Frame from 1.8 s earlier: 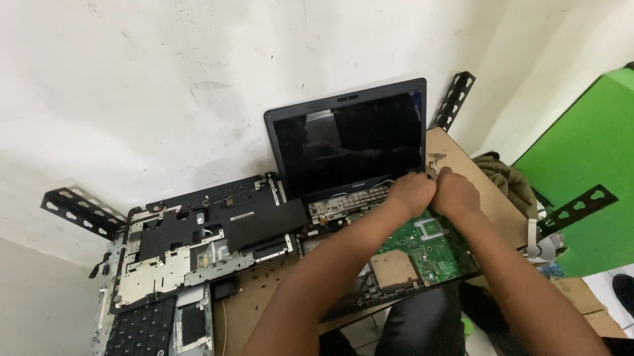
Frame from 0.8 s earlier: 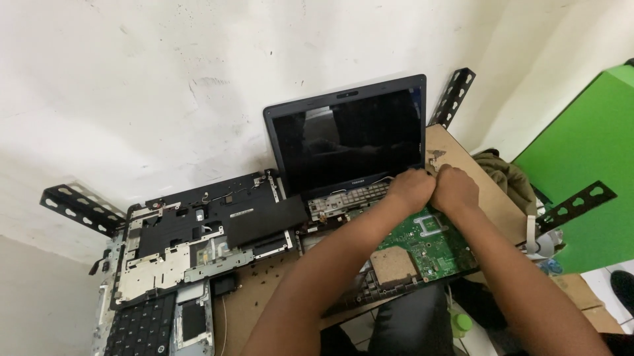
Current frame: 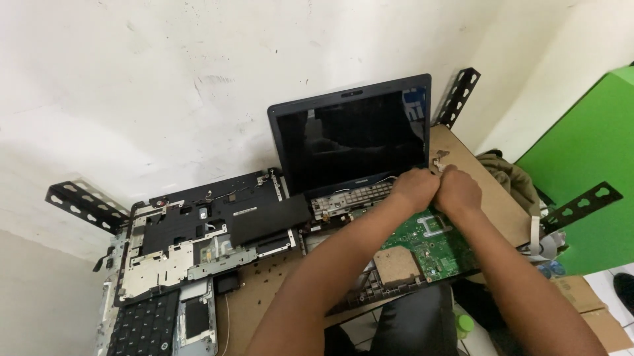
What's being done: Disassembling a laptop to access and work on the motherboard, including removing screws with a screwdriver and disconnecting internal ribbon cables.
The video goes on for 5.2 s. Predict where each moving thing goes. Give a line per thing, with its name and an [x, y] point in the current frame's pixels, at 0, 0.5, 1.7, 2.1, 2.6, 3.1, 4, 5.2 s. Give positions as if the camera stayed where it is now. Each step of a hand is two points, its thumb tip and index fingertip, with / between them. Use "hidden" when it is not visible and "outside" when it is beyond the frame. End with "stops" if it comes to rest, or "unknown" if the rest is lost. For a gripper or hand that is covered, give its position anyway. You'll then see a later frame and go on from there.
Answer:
left hand: [423, 184]/[421, 195] [423, 190]/[422, 192] [415, 190]/[413, 191] [414, 194]/[414, 191] [412, 195]/[412, 191] [411, 197]/[409, 194] [415, 202]/[409, 195] [402, 208]/[402, 204]

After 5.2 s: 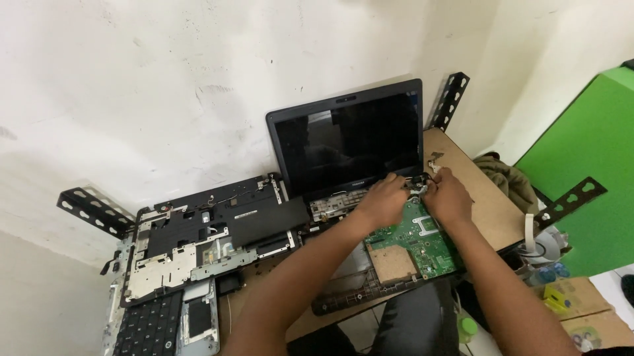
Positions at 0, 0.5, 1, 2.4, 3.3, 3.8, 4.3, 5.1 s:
left hand: [398, 208]/[398, 204] [392, 205]/[395, 204] [401, 198]/[407, 199] stops

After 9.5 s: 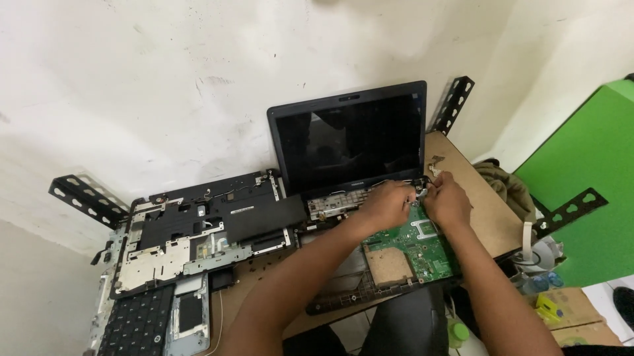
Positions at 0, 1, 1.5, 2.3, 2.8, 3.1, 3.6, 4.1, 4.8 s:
left hand: [406, 205]/[408, 205] [420, 211]/[417, 204] stops

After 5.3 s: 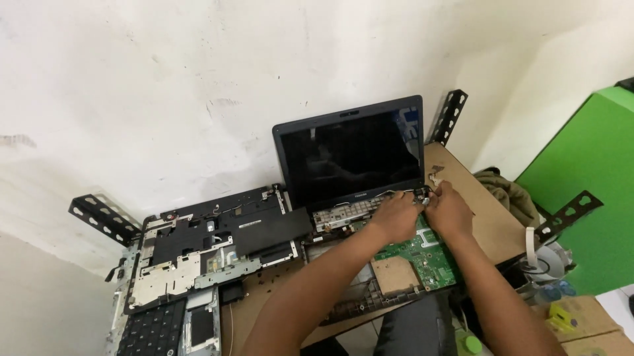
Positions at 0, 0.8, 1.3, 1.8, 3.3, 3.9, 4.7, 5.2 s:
red-handled screwdriver: hidden hidden hidden hidden [450, 188] [470, 163] [432, 180] [436, 182]
left hand: [414, 222]/[418, 210] [401, 200]/[414, 195] [399, 221]/[403, 212] [418, 228]/[413, 212] stops
right hand: [432, 195]/[436, 196] [429, 189]/[434, 191] [430, 196]/[438, 194] [430, 197]/[436, 195] [456, 199]/[456, 194] [467, 168]/[468, 164] [428, 175]/[427, 179] [431, 174]/[431, 181]

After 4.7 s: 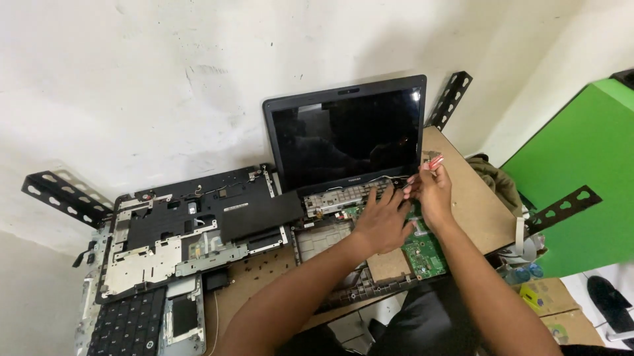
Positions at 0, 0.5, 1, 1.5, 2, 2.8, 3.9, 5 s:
left hand: [414, 222]/[406, 205] [414, 221]/[409, 203] [404, 221]/[405, 201] [402, 220]/[403, 201] [393, 223]/[397, 202] [271, 202]/[275, 191] [244, 280]/[263, 259] [241, 275]/[244, 279]
right hand: [426, 163]/[424, 168] [428, 163]/[428, 170] [418, 165]/[420, 173] [420, 167]/[419, 174] [420, 167]/[419, 174] [425, 161]/[426, 164] [414, 168]/[417, 176] [412, 169]/[416, 177]

